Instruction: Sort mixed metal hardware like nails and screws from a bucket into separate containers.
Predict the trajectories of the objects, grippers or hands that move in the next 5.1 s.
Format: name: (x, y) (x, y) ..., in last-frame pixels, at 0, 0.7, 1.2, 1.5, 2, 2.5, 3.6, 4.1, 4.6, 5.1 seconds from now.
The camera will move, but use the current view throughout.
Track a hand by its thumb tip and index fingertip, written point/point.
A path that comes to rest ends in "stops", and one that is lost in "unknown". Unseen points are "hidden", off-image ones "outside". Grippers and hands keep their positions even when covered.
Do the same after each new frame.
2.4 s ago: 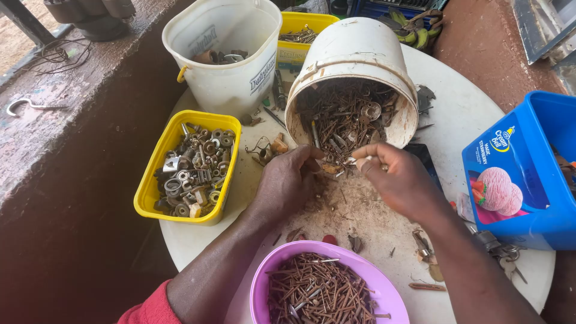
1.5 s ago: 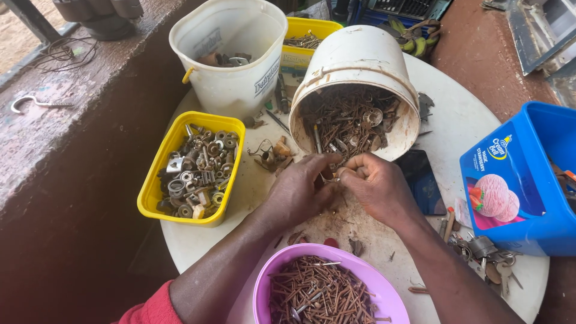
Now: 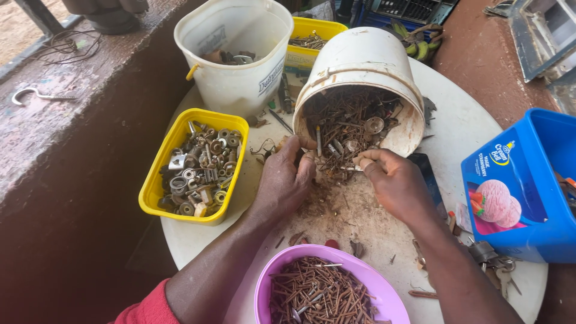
rusty metal nut: hidden (373, 150) (373, 150) (373, 150) (373, 150) (373, 150) (373, 150) (373, 150) (373, 156) (374, 162)
small metal fitting: hidden hidden (314, 157) (318, 157) (342, 175) (338, 170) hidden hidden hidden hidden
left hand: (309, 156)/(317, 147) (304, 152)/(316, 148) (306, 153)/(316, 150) (317, 163)/(325, 152) (335, 171)/(340, 159) (311, 163)/(320, 140) (309, 167)/(318, 152) (319, 164)/(320, 156) (339, 155)/(338, 151) (335, 162)/(335, 159)
right hand: (365, 167)/(359, 160) (358, 212)/(353, 212) (344, 184)/(342, 176) (355, 175)/(346, 167) (355, 171)/(329, 163) (346, 189)/(324, 161) (405, 159)/(386, 135) (372, 162)/(368, 136) (366, 160)/(359, 144) (382, 163)/(363, 150)

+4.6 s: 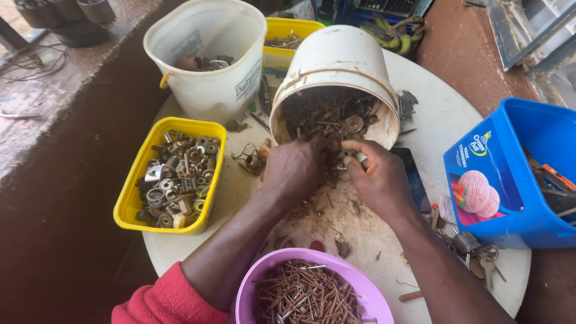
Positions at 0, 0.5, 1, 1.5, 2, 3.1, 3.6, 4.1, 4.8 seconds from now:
rusty metal nut: (355, 158) (356, 164) (346, 161) (336, 159) (334, 160) hidden hidden hidden hidden
left hand: (321, 158)/(321, 154) (318, 165)/(318, 162) (321, 168)/(323, 154) (326, 161)/(325, 155) (328, 158)/(330, 150) (321, 175)/(319, 176) (312, 154)/(311, 141) (310, 156)/(314, 152) (309, 144)/(322, 151)
right hand: (348, 162)/(341, 146) (363, 164)/(345, 153) (345, 182)/(346, 159) (349, 181)/(338, 172) (338, 171)/(339, 152) (281, 152)/(271, 142) (361, 161)/(350, 130) (326, 156)/(323, 132) (330, 157)/(328, 153)

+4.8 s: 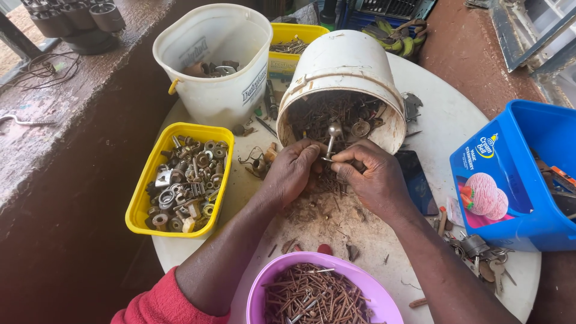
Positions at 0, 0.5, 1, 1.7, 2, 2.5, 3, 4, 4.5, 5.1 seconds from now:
shiny metal knob with stem: (333, 137) (349, 151) (367, 139) (354, 150) (354, 141) (355, 122) (339, 120) (502, 142) (521, 148) (540, 153)
left hand: (315, 147)/(328, 153) (327, 161)/(330, 159) (316, 147)/(321, 145) (319, 158)/(322, 148) (318, 158)/(321, 150) (319, 160)/(324, 156) (312, 147)/(326, 152) (325, 144)/(338, 148) (311, 146)/(318, 140) (310, 149)/(316, 144)
right hand: (336, 159)/(334, 155) (337, 158)/(342, 145) (361, 147)/(356, 129) (347, 152)/(352, 137) (348, 147)/(356, 131) (349, 151)/(348, 145) (329, 152)/(330, 146) (514, 117)/(517, 116) (459, 137)/(441, 132) (343, 151)/(341, 137)

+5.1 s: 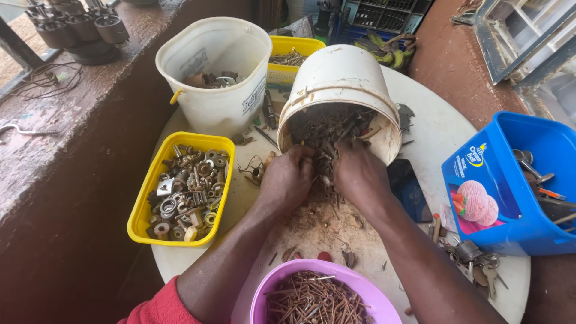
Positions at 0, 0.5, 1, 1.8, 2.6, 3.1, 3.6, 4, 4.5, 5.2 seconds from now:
bunch of thick rusty metal rods: hidden (339, 145) (334, 159) hidden (351, 161) (348, 173) (328, 160) (309, 159) (302, 155) (303, 159)
left hand: (309, 158)/(315, 153) (306, 157)/(313, 151) (307, 157)/(313, 151) (317, 168)/(318, 163) (323, 170)/(327, 163) (336, 166)/(336, 173) (329, 161)/(330, 160) (309, 154)/(318, 155) (300, 151)/(312, 150) (307, 148)/(315, 149)
right hand: (341, 160)/(339, 146) (354, 150)/(345, 146) (348, 148)/(344, 146) (341, 146)/(353, 145) (371, 162)/(372, 155) (352, 158)/(357, 161) (344, 161)/(333, 153) (338, 173)/(328, 160) (338, 182)/(326, 169) (347, 171)/(340, 163)

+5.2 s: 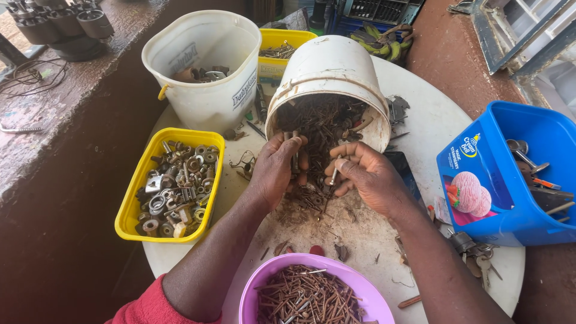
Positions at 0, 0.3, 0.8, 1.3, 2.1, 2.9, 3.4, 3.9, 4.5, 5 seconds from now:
bunch of thick rusty metal rods: (292, 151) (301, 157) (320, 160) (331, 149) hidden hidden hidden hidden hidden hidden
left hand: (296, 140)/(305, 141) (307, 150)/(315, 146) (316, 148)/(332, 145) (305, 130)/(334, 136) (289, 142)/(299, 139) (297, 158)/(297, 162) (297, 155)/(299, 160) (296, 154)/(299, 158) (299, 152)/(294, 157) (300, 156)/(298, 158)
right hand: (338, 162)/(331, 155) (336, 160)/(329, 152) (330, 158)/(334, 145) (324, 157)/(327, 135) (555, 140)/(575, 142) (317, 139)/(330, 143) (326, 137)/(324, 134) (322, 146)/(322, 132) (323, 155)/(310, 135) (335, 139)/(332, 131)

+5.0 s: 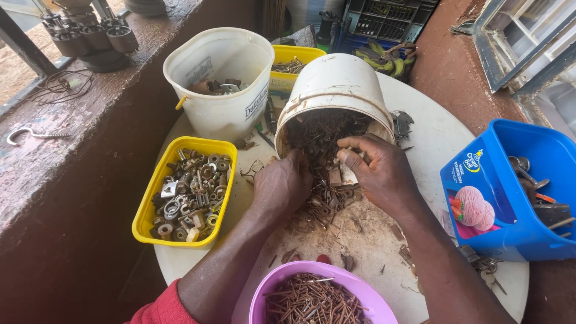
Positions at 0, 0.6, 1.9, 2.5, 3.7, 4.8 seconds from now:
thin rusty nail: hidden hidden (333, 163) (300, 145) stops
left hand: (305, 166)/(303, 168) (302, 164)/(303, 163) (321, 168)/(327, 172) (303, 155)/(299, 156) (302, 154)/(296, 154) (305, 156)/(301, 154)
right hand: (340, 151)/(337, 144) (345, 147)/(333, 143) (340, 145)/(325, 143) (329, 156)/(319, 146) (320, 153)/(320, 155) (328, 163)/(323, 159)

